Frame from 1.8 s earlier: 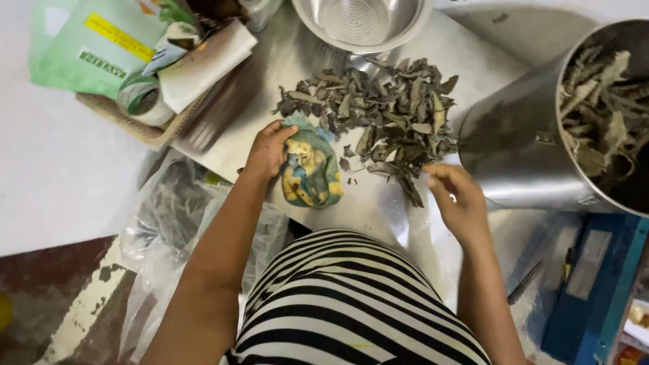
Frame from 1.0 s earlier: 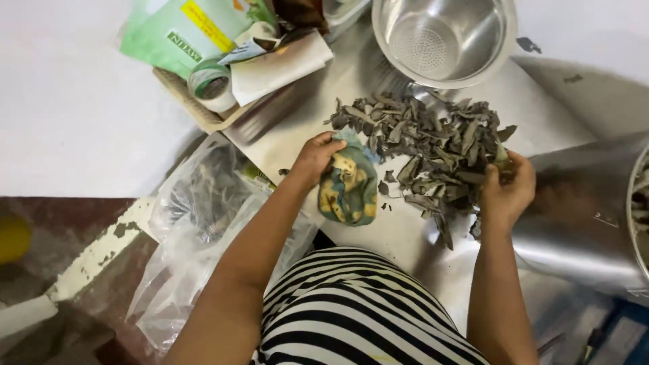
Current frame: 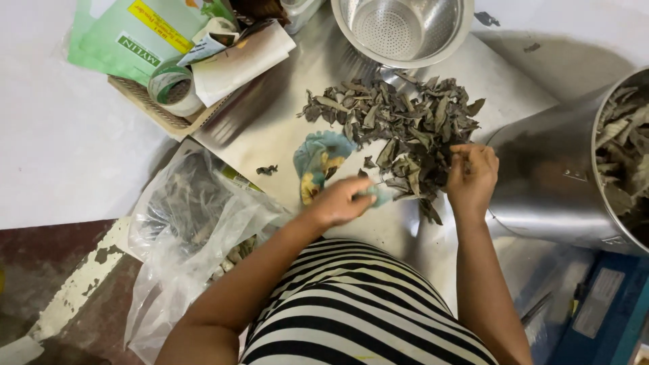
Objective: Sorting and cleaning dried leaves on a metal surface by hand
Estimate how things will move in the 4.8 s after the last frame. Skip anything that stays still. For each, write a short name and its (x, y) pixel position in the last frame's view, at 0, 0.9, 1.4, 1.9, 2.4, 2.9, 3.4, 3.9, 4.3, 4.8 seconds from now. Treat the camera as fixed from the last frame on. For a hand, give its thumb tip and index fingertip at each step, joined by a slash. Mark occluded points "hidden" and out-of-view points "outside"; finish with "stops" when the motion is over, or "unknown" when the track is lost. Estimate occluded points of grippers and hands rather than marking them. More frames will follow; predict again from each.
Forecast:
blue and yellow floral cloth: (324, 166) (332, 171) (328, 169) (333, 173) stops
curled dried leaf: (418, 164) (429, 157) (381, 211) (399, 200) (409, 198) (405, 209) (386, 219) (367, 224) (382, 213) (396, 193)
left hand: (373, 204)/(377, 195) (355, 183)/(345, 178) (386, 200)/(387, 188) (380, 201)/(375, 186) (375, 203)/(373, 186) (358, 190)/(364, 182) (380, 216)/(368, 197) (374, 197)/(372, 193) (385, 219)/(380, 200) (395, 215)/(393, 200)
right hand: (457, 155)/(452, 153) (441, 149)/(442, 151) (384, 193)/(380, 190) (403, 189)/(401, 190) (417, 193)/(415, 194) (412, 199)/(407, 196) (388, 211)/(383, 208) (372, 232)/(375, 229) (387, 214)/(396, 209) (397, 206)/(400, 188)

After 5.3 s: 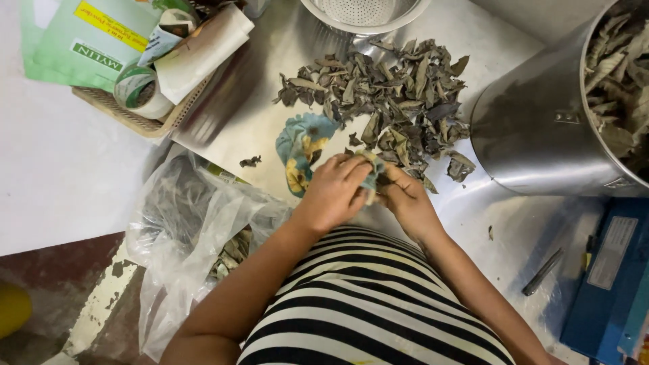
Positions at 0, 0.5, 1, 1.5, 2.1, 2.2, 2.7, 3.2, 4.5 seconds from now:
blue and yellow floral cloth: (304, 155) (304, 157) (321, 160) (312, 155) (310, 157) (311, 156) (309, 154) stops
curled dried leaf: (373, 165) (386, 175) hidden hidden hidden hidden hidden hidden hidden
curled dried leaf: hidden hidden hidden hidden hidden hidden (397, 143) (376, 175) (363, 175)
left hand: (364, 192)/(376, 171) (370, 194)/(376, 190) (299, 155)/(306, 146) (318, 168)/(312, 159) (330, 174)/(321, 167) (329, 173)/(321, 165) (329, 170)/(323, 165) (372, 170)/(368, 152) (363, 188)/(354, 167)
right hand: (385, 189)/(370, 171) (386, 190)/(373, 171) (511, 191)/(506, 174) unknown

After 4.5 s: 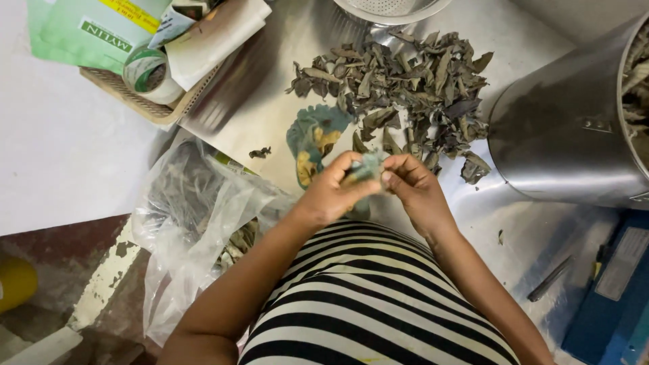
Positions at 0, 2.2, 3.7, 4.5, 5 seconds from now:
left hand: (378, 189)/(370, 166) (328, 173)/(339, 173) (377, 174)/(366, 155) (374, 172)/(369, 155) (387, 190)/(390, 184)

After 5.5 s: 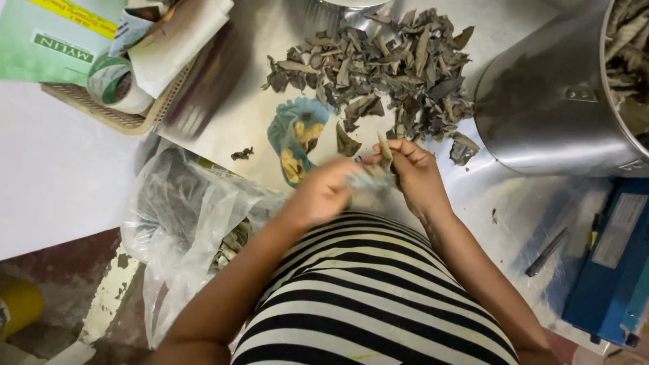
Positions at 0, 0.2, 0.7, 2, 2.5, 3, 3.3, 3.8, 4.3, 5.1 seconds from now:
pale green dried leaf: hidden hidden hidden hidden hidden (404, 128) (387, 151) (354, 164) (363, 183) (365, 174)
left hand: (354, 190)/(366, 177) (339, 164)/(344, 144) (389, 192)/(403, 189) (325, 178)/(324, 164) (324, 179)/(323, 166) (325, 179)/(322, 167) (320, 153)/(320, 144) (357, 175)/(351, 159) (356, 185)/(353, 171) (356, 175)/(349, 152)
right hand: (385, 153)/(374, 147) (378, 159)/(369, 154) (377, 177)/(369, 167) (465, 133)/(464, 132) (396, 150)/(411, 138) (414, 150)/(415, 144) (400, 171)/(397, 159) (359, 180)/(355, 174) (367, 182)/(361, 175) (361, 187)/(365, 184)

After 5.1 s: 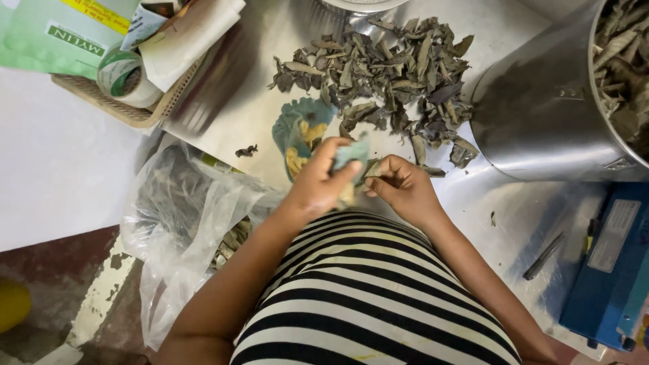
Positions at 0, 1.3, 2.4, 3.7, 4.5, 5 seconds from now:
pale green dried leaf: (370, 170) (394, 165) (404, 171) (396, 187) (390, 191) hidden
left hand: (362, 171)/(355, 149) (348, 155)/(351, 140) (350, 169)/(351, 158) (345, 205)/(351, 194) (366, 187)/(370, 184) (379, 172)/(380, 172)
right hand: (366, 183)/(370, 180) (402, 165)/(410, 167) (423, 159)/(419, 164) (391, 194)/(394, 192) (380, 203)/(379, 190) (380, 207)/(377, 189)

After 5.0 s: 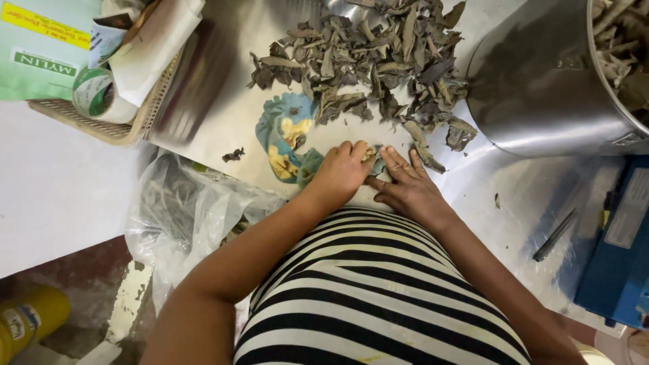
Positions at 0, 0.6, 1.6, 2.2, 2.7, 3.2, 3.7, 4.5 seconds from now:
left hand: (369, 165)/(369, 164) (372, 175)/(373, 174) (372, 184)/(368, 182) (354, 179)/(358, 176) (357, 176)/(360, 174) (355, 176)/(360, 172) (359, 160)/(362, 154) (336, 177)/(344, 166)
right hand: (373, 200)/(368, 182) (372, 205)/(372, 181) (372, 198)/(384, 151) (379, 189)/(376, 156) (380, 187)/(373, 161) (379, 191)/(371, 176) (381, 188)/(370, 179) outside/(637, 97)

